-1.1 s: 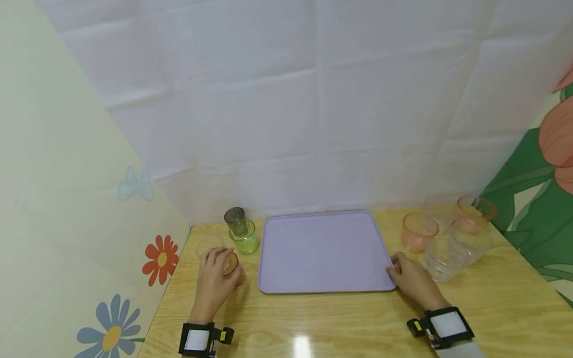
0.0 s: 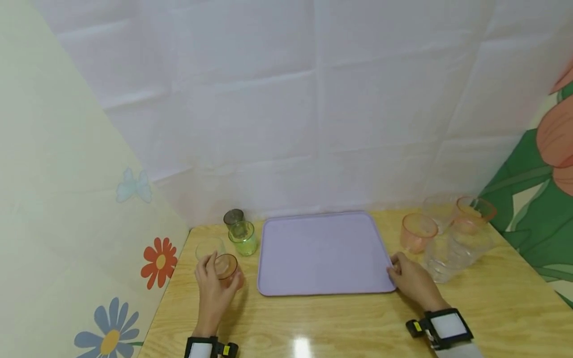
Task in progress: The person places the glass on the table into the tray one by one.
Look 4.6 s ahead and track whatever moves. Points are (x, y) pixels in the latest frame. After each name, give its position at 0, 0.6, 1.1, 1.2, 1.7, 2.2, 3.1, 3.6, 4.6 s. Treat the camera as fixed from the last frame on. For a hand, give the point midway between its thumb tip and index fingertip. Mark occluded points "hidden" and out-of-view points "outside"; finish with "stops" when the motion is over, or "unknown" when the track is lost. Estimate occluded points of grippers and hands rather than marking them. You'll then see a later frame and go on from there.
purple glass: (227, 270) (227, 271) (227, 271) (226, 271) (227, 271) (229, 271) (233, 265) (233, 262) (242, 254)
left hand: (239, 264) (236, 270) (239, 270) (240, 269) (242, 269) (245, 269) (248, 263) (249, 259) (257, 252)

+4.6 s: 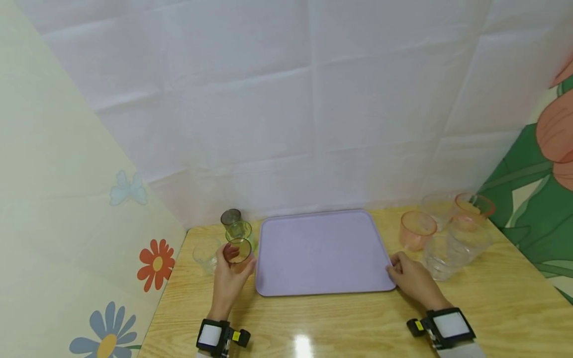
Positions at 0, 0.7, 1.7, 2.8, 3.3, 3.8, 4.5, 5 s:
purple glass: (239, 255) (242, 252) (249, 246) (256, 240) (258, 238) (261, 235) (264, 231) (267, 228)
left hand: (254, 253) (257, 250) (265, 244) (272, 239) (274, 237) (277, 234) (280, 230) (283, 226)

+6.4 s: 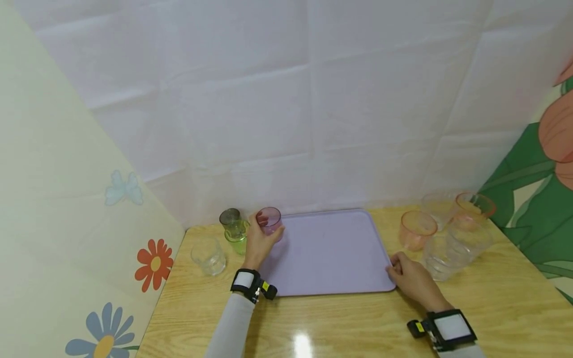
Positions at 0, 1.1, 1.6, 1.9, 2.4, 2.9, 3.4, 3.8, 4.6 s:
left hand: (284, 220) (285, 220) (286, 222) (285, 221) (282, 219) (281, 219) (282, 222) (282, 226) (280, 236)

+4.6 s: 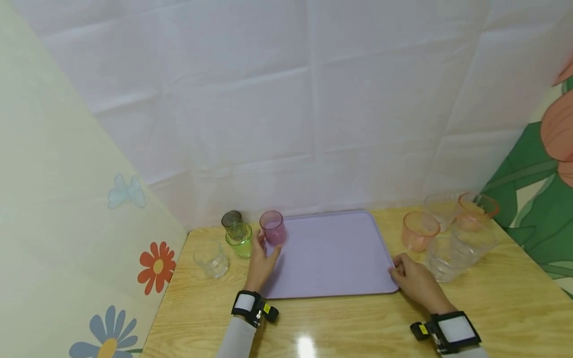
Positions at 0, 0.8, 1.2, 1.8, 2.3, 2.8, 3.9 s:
left hand: (282, 238) (277, 247) (271, 251) (251, 253) (225, 257) (214, 261) (219, 251)

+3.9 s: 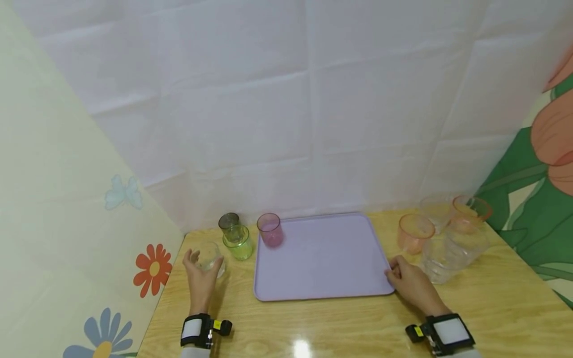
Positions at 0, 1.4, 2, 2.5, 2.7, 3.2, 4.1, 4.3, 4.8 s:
clear glass: (209, 262) (209, 263) (210, 264) (214, 264) (218, 264) (226, 264) (239, 258) (242, 257) (252, 254)
left hand: (217, 253) (220, 257) (221, 259) (226, 257) (229, 257) (238, 258) (254, 254) (259, 253) (269, 250)

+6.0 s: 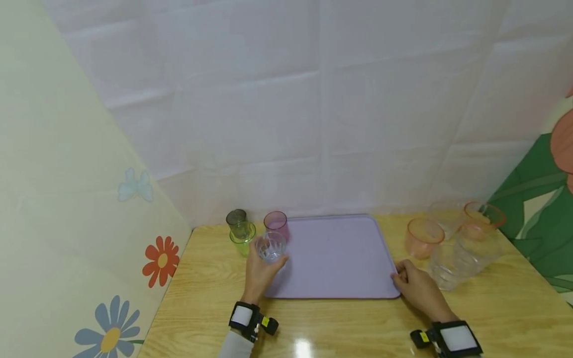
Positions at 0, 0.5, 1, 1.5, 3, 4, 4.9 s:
left hand: (286, 247) (286, 247) (285, 246) (287, 243) (283, 243) (261, 248) (248, 246)

